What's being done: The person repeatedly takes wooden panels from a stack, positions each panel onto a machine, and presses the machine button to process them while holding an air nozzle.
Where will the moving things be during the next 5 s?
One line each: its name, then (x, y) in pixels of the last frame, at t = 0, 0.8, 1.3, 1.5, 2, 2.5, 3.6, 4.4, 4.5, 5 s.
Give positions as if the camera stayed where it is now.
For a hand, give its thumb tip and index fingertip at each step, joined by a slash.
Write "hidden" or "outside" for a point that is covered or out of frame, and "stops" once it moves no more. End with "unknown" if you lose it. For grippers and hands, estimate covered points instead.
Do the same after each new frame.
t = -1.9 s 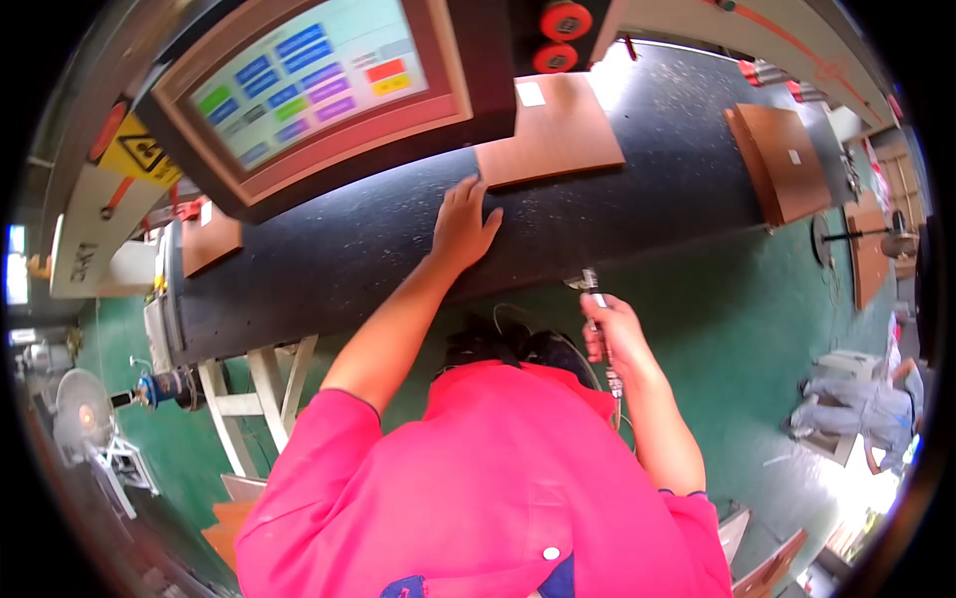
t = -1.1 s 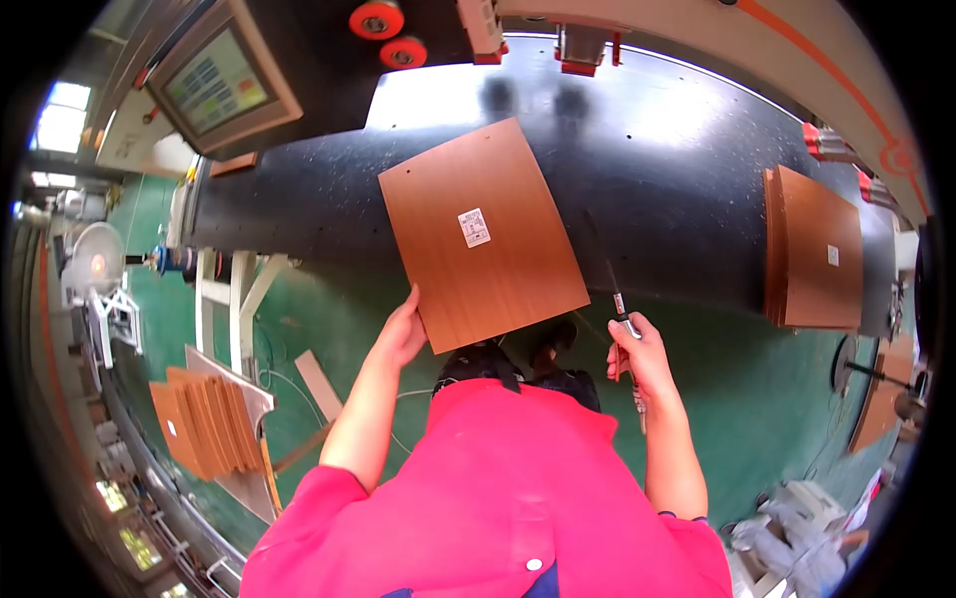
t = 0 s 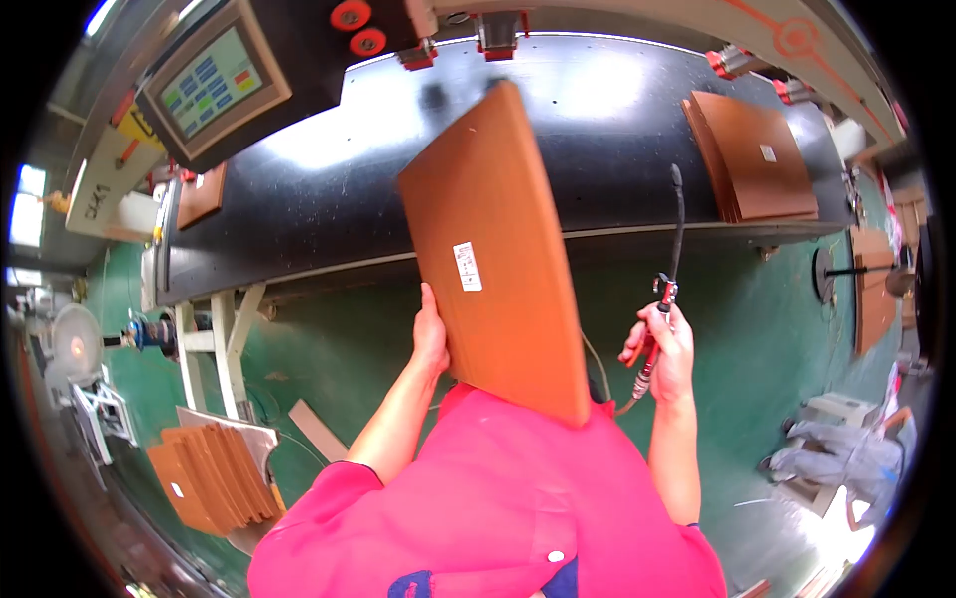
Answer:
air blow gun with black nozzle: (668, 292) (795, 288) (817, 269) (822, 251) (855, 217) (832, 243) (799, 206) (577, 244) (503, 300) (265, 370)
brown wooden panel with white label: (490, 266) (730, 181) (756, 166) (763, 174) (764, 100) (821, 91) (761, 154) hidden hidden hidden
left hand: (425, 286)/(453, 286) (701, 161)/(691, 187) (757, 147)/(737, 166) (756, 132)/(732, 147) (779, 139)/(781, 168) (823, 156)/(819, 173) (758, 119)/(752, 96) (347, 437)/(359, 436) (279, 467)/(282, 478) (198, 493)/(186, 491)
right hand: (656, 308)/(644, 315) (787, 293)/(778, 293) (813, 268)/(804, 260) (822, 250)/(810, 238) (854, 214)/(848, 196) (830, 238)/(823, 222) (789, 199)/(786, 207) (591, 293)/(582, 291) (525, 337)/(532, 341) (291, 404)/(300, 405)

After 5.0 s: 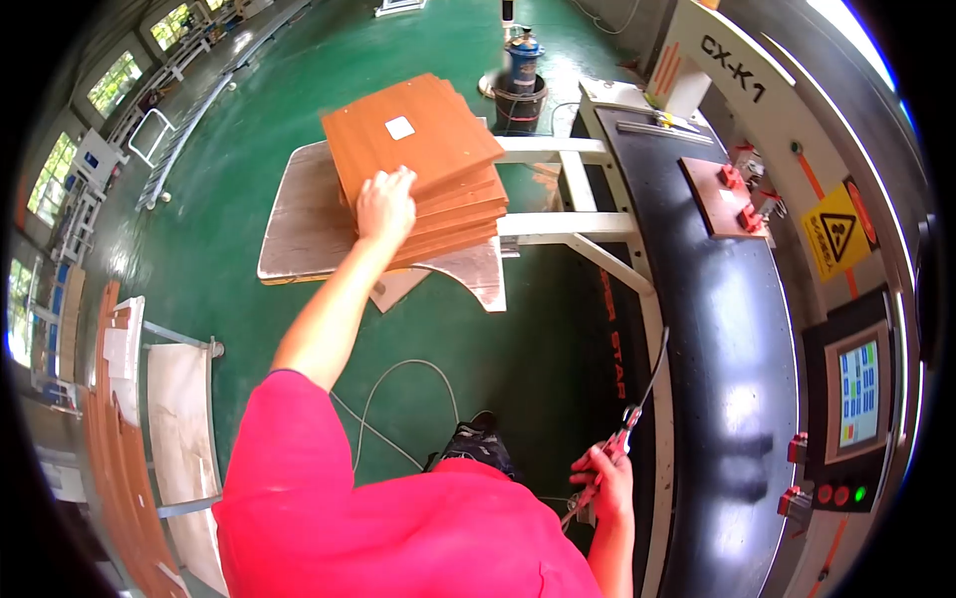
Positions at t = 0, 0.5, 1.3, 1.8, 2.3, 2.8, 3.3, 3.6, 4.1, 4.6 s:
air blow gun with black nozzle: (632, 419) (631, 370) (659, 590) (687, 567) (748, 583) (766, 577) (773, 579) (763, 584) (709, 484) (704, 303)
brown wooden panel with white label: (406, 135) (427, 187) (705, 500) (733, 492) (754, 451) stops
left hand: (407, 197)/(410, 176) (398, 253)/(397, 228) (687, 481)/(700, 470) (699, 523)/(725, 499) (741, 479)/(760, 453) (741, 479)/(758, 452) (741, 479)/(759, 452) (742, 479)/(760, 453) (621, 415)/(620, 398) (703, 212)/(701, 193)
right hand: (596, 450)/(591, 455) (589, 397)/(584, 404) (640, 590)/(631, 587) (674, 577)/(659, 571) (735, 590)/(726, 579) (754, 584)/(744, 574) (762, 585)/(748, 577) (750, 592)/(739, 580) (701, 497)/(679, 500) (704, 313)/(687, 326)

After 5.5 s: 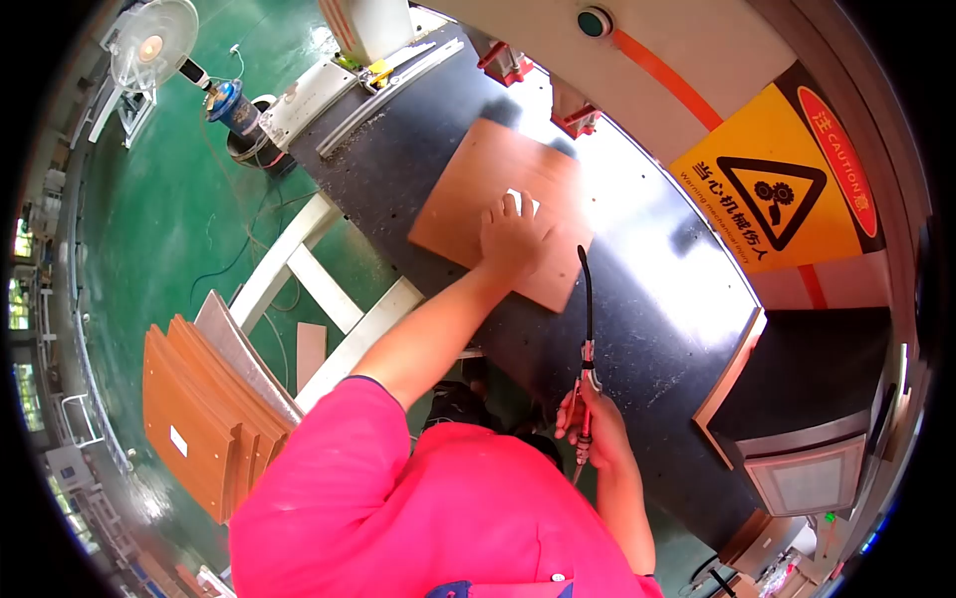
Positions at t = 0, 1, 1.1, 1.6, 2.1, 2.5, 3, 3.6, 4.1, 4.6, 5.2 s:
air blow gun with black nozzle: (587, 359) (561, 305) (559, 304) (579, 344) (566, 350) (562, 320) (592, 349) (595, 398) (600, 410) (604, 423) (644, 450)
brown wooden panel with white label: (505, 209) (508, 143) (509, 141) (511, 137) (507, 136) (507, 137) (513, 132) (516, 136) (532, 150) stops
left hand: (558, 237)/(526, 198) (517, 185)/(524, 161) (520, 185)/(526, 160) (519, 172)/(523, 143) (520, 170)/(524, 141) (519, 171)/(523, 142) (522, 173)/(526, 142) (540, 192)/(530, 153) (533, 223)/(528, 204) (526, 419)/(527, 405) (570, 246)/(557, 201)
right hand: (591, 378)/(568, 404) (560, 323)/(551, 357) (560, 323)/(550, 357) (579, 362)/(559, 389) (565, 369)/(549, 395) (562, 343)/(547, 376) (588, 371)/(564, 397) (590, 420)/(566, 439) (591, 433)/(570, 452) (599, 446)/(581, 461) (637, 470)/(620, 483)

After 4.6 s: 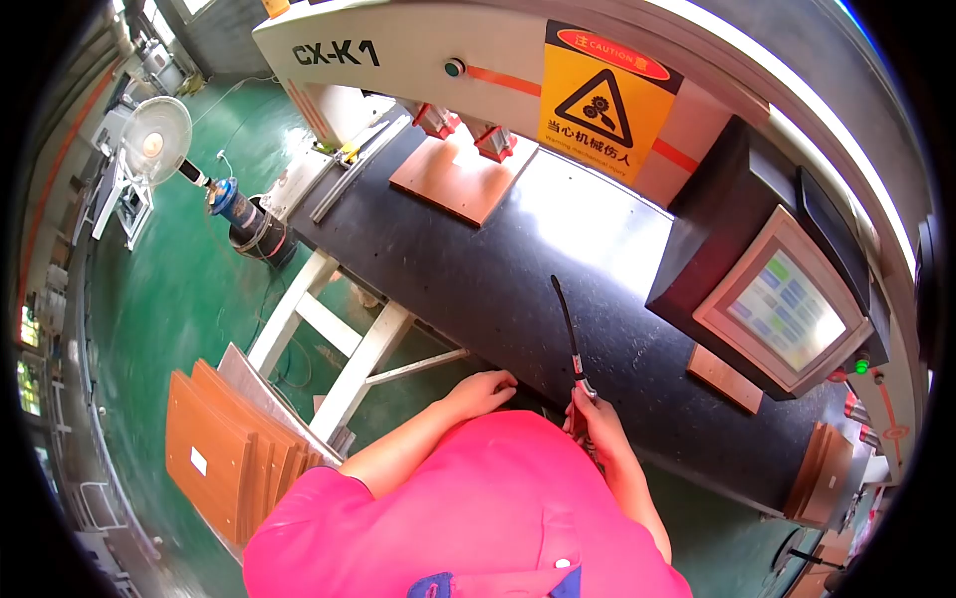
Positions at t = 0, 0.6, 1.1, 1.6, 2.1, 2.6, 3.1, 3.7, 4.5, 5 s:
air blow gun with black nozzle: (578, 368) (629, 388) (639, 388) (629, 382) (603, 364) (582, 363) (673, 448) (724, 502) (708, 564) (733, 583)
brown wooden panel with white label: (726, 378) (726, 378) (726, 378) (726, 378) (726, 378) (726, 378) (726, 378) (746, 384) (731, 448) (767, 476)
left hand: (512, 390)/(512, 381) (476, 202)/(464, 180) (480, 113)/(444, 69) (476, 117)/(449, 72) (466, 121)/(450, 75) (446, 112)/(447, 77) (670, 374)/(676, 351) (709, 439)/(723, 415) (692, 486)/(692, 466) (735, 515)/(732, 495)
right hand: (580, 389)/(571, 413) (629, 409)/(619, 429) (637, 409)/(628, 427) (629, 402)/(622, 422) (604, 386)/(599, 410) (587, 382)/(580, 408) (668, 465)/(649, 482) (720, 516)/(704, 533) (710, 577)/(697, 589) (729, 595)/outside

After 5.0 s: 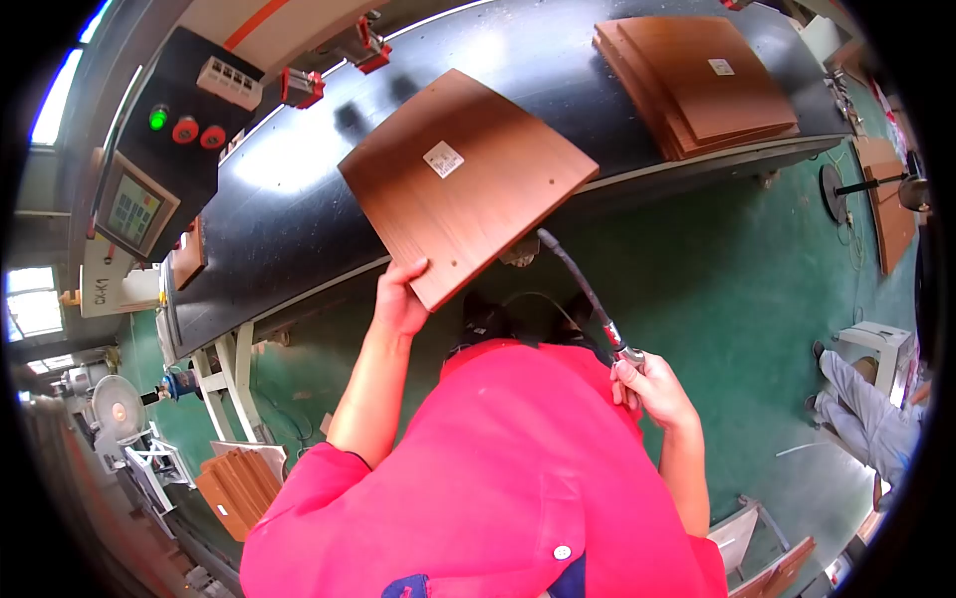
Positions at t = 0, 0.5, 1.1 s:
air blow gun with black nozzle: (612, 335) (660, 310) (592, 282)
brown wooden panel with white label: (456, 172) (418, 184) (407, 189)
left hand: (423, 260)/(432, 236) (481, 233)/(465, 221) (423, 226)/(407, 183)
right hand: (618, 359)/(616, 379) (666, 330)/(659, 355) (600, 300)/(602, 328)

